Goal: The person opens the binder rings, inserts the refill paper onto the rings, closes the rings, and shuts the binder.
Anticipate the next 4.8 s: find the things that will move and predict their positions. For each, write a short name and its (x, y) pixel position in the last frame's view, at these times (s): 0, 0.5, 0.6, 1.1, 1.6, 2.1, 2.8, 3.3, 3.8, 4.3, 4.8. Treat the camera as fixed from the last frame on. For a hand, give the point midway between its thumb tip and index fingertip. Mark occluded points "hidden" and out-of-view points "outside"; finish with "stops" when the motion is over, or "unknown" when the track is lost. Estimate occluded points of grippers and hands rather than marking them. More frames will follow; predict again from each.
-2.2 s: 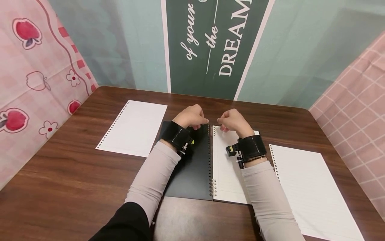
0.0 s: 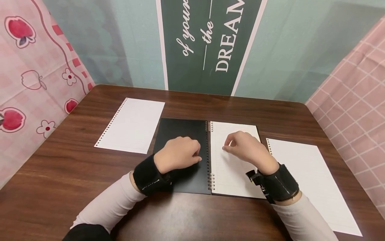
left hand: (200, 161) (202, 174) (202, 174) (205, 175) (207, 174) (208, 174) (207, 175) (205, 175) (207, 188) stops
right hand: (230, 150) (230, 163) (229, 166) (227, 174) (222, 177) (220, 176) (222, 176) (224, 178) (223, 190) stops

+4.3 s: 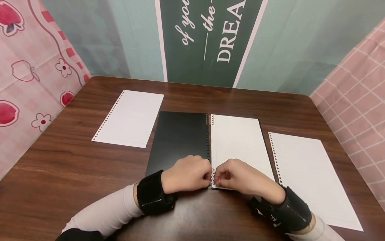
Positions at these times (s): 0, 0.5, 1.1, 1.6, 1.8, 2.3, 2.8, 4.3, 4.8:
left hand: (207, 185) (208, 186) (210, 184) (212, 182) (212, 182) (210, 182) (209, 182) (206, 178) (208, 173)
right hand: (221, 188) (221, 188) (222, 168) (220, 171) (220, 171) (220, 171) (220, 172) (222, 170) (224, 166)

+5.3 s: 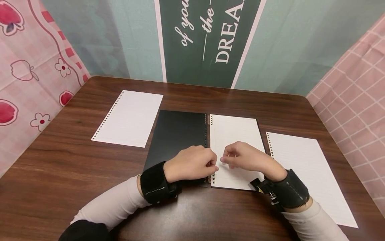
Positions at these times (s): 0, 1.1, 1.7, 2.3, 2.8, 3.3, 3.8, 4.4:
left hand: (216, 172) (227, 172) (234, 170) (240, 168) (249, 169) (254, 170) (258, 170) (265, 173)
right hand: (228, 164) (242, 160) (252, 156) (264, 153) (271, 152) (283, 151) (296, 150) (316, 152)

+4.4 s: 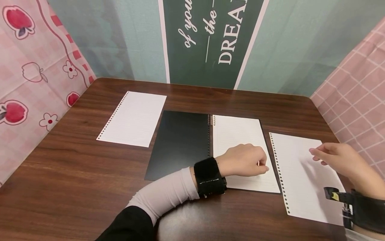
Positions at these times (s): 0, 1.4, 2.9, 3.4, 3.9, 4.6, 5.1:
white lined hole-punched refill sheet: (309, 175) (309, 175) (311, 176) hidden hidden (315, 166) (323, 163)
left hand: (268, 173) (282, 175) (292, 165) (295, 160) (294, 160) (296, 156) (291, 150)

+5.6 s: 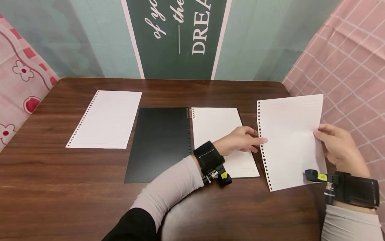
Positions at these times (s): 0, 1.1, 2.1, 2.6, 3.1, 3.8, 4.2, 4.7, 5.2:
white lined hole-punched refill sheet: (291, 141) (287, 131) (281, 127) (277, 126) (269, 127) (258, 127) (252, 128) (244, 130) (233, 133)
left hand: (268, 139) (271, 131) (263, 128) (260, 128) (252, 127) (241, 128) (235, 129) (228, 129) (216, 133)

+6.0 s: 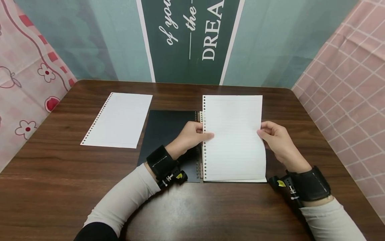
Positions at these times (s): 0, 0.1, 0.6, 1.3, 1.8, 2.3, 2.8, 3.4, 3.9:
left hand: (215, 137) (215, 137) (216, 136) (215, 136) (216, 138) (217, 137) (215, 138) (210, 138) (205, 136)
right hand: (263, 129) (263, 129) (262, 129) (262, 129) (257, 128) (243, 142) (240, 152) unknown

